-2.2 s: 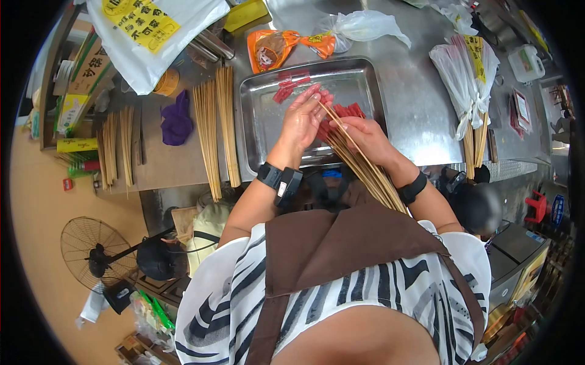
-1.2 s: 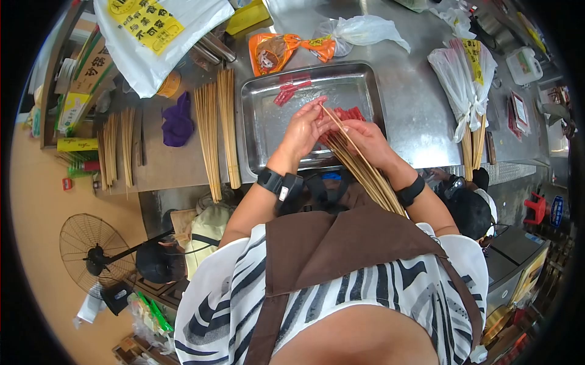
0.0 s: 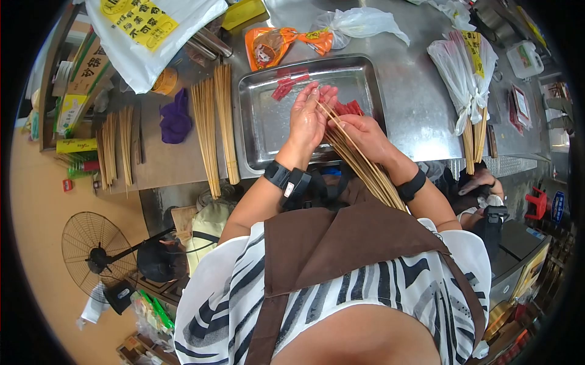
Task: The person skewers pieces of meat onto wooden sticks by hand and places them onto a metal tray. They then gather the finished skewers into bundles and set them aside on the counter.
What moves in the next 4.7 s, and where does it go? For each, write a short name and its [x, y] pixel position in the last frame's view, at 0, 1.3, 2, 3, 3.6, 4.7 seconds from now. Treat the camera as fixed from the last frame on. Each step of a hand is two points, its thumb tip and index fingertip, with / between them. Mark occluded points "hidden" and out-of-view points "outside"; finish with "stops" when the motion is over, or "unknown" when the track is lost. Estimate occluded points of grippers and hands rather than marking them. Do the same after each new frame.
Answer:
red meat slice: hidden hidden [283, 82] [323, 92] [334, 97] [332, 112]
left hand: [315, 90]/[317, 83] [322, 102]/[326, 99] [288, 95]/[287, 88] [316, 87]/[320, 79] [324, 86]/[329, 84] [324, 103]/[327, 101]
right hand: [341, 124]/[332, 129] [341, 128]/[338, 123] [347, 128]/[342, 129] [349, 126]/[340, 127] [353, 123]/[343, 126] [364, 118]/[358, 110]

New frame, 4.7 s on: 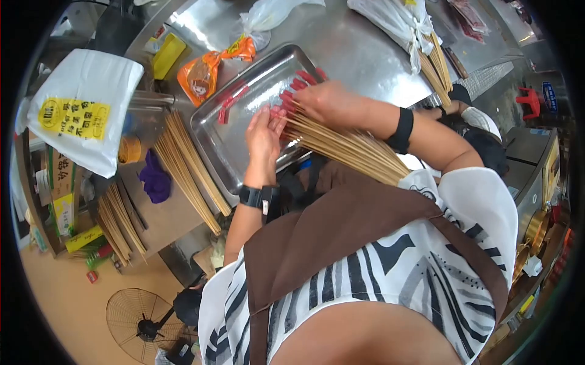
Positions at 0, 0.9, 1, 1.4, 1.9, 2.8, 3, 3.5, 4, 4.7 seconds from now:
bundle of meat-tipped skewers: [340, 141] [341, 140] [334, 136] [344, 133] [364, 124] [311, 100] stops
single wooden skewer: hidden hidden hidden hidden hidden hidden [437, 12] [441, 4] [434, 6] [403, 94]
left hand: [265, 108]/[269, 105] [274, 106]/[277, 99] [275, 108]/[276, 99] [242, 143]/[241, 136] [253, 141]/[254, 135] [300, 140]/[297, 137] [301, 140]/[299, 138] [301, 139]/[301, 138] [300, 137]/[300, 135] [239, 127]/[238, 125]
right hand: [305, 106]/[296, 100] [362, 172]/[363, 139] [365, 177]/[364, 142] [384, 178]/[380, 144] [412, 166]/[405, 140] [443, 18]/[442, 17] [445, 19]/[443, 18] [441, 10]/[441, 9] [439, 5]/[439, 7] [418, 73]/[412, 67]

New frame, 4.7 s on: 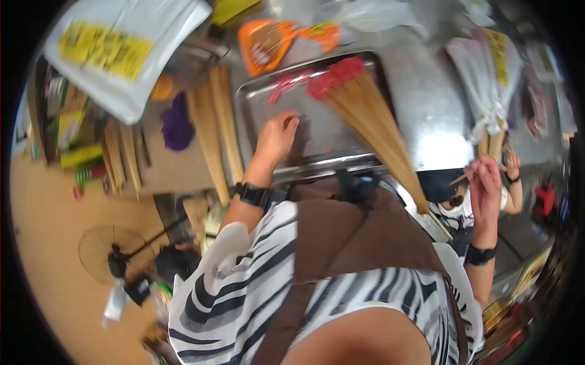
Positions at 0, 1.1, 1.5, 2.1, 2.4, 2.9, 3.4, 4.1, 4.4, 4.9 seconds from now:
single wooden skewer: [462, 178] [391, 162] [351, 134] [340, 149] [337, 148] [345, 150] [342, 154] [342, 150] stops
red meat slice: hidden [310, 78] [292, 85] [288, 88] [288, 86] [291, 85] [302, 86] stops
left hand: [294, 120]/[292, 115] [304, 82]/[309, 73] [283, 85]/[285, 75] [282, 89]/[284, 75] [282, 91]/[286, 76] [285, 87]/[287, 72] [296, 89]/[300, 73] [294, 84]/[298, 70] [293, 83]/[297, 68] [298, 86]/[301, 72]
right hand: [482, 168]/[480, 158] [400, 183]/[389, 171] [379, 191]/[369, 182] [370, 199]/[360, 191] [369, 197]/[359, 191] [370, 196]/[359, 191] [358, 186]/[349, 188] [357, 180]/[346, 182] stops

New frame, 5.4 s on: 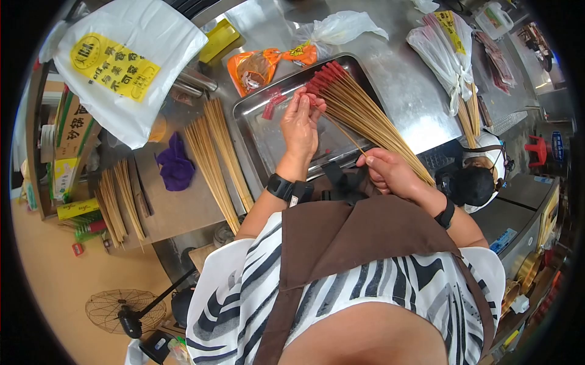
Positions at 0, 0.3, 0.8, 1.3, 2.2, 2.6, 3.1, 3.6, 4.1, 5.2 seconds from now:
bundle of meat-tipped skewers: [366, 114] [366, 114] [366, 114] [370, 119] [368, 123] [371, 123] [371, 124] [369, 125] [365, 118] [360, 122]
single wooden skewer: [352, 140] [354, 144] [360, 143] [419, 112] [407, 97] [410, 97] [410, 95] [388, 119] hidden hidden
left hand: [305, 98]/[306, 89] [309, 102]/[312, 93] [309, 97]/[309, 90] [352, 128]/[358, 106] [353, 132]/[357, 121] [354, 131]/[357, 121] [356, 131]/[357, 122] [354, 130]/[355, 123] [352, 130]/[353, 121] [233, 171]/[223, 172]
right hand: [369, 160]/[363, 166] [369, 160]/[362, 167] [374, 158]/[368, 162] [420, 115]/[415, 119] [403, 85]/[400, 91] [407, 80]/[402, 87] [405, 85]/[402, 92] [389, 132]/[390, 130] [386, 133]/[386, 129] [387, 118]/[385, 113]

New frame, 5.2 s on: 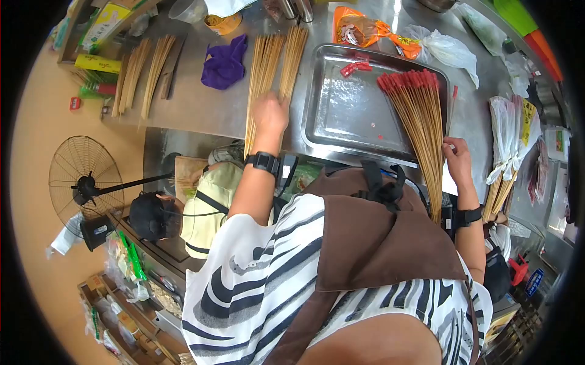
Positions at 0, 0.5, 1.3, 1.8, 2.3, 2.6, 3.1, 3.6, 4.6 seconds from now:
bundle of meat-tipped skewers: [422, 132] [422, 128] [421, 124] [422, 124] [425, 120] stops
bundle of bare wooden skewers: [290, 73] [290, 73] [290, 77] [308, 81] [386, 99] [411, 157] [408, 155] [415, 155] [422, 139]
left hand: [285, 98]/[275, 93] [288, 91]/[279, 92] [296, 94]/[281, 85] [302, 72]/[309, 69] [388, 107]/[387, 97] [407, 117]/[408, 120] [387, 116]/[386, 115] [391, 119]/[390, 120] [377, 78]/[378, 75]
right hand: [446, 145]/[446, 140] [434, 145]/[436, 138] [426, 144]/[440, 126] [428, 128]/[435, 110] [405, 170]/[402, 154] [417, 183]/[412, 177] [392, 142]/[394, 139] [403, 147]/[402, 140] [411, 136]/[412, 132]

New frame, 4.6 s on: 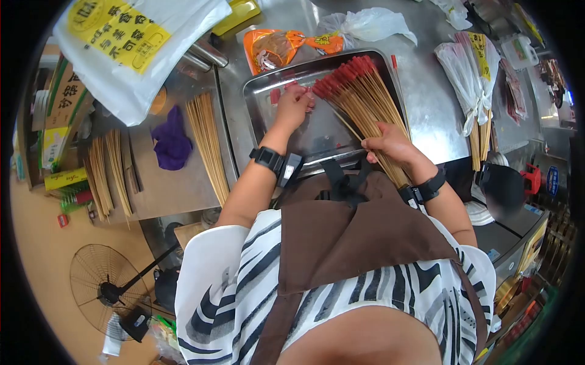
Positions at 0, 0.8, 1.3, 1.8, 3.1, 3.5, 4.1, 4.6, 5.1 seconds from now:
red meat slice: [294, 88] [316, 108] [324, 107] [327, 115] [321, 119] hidden hidden hidden hidden
left hand: [310, 95]/[310, 90] [312, 105]/[313, 98] [321, 108]/[321, 100] [322, 110]/[319, 103] [322, 113]/[321, 109] [319, 109]/[315, 101] [330, 113]/[329, 111] [326, 117]/[324, 115] [286, 87]/[283, 78]

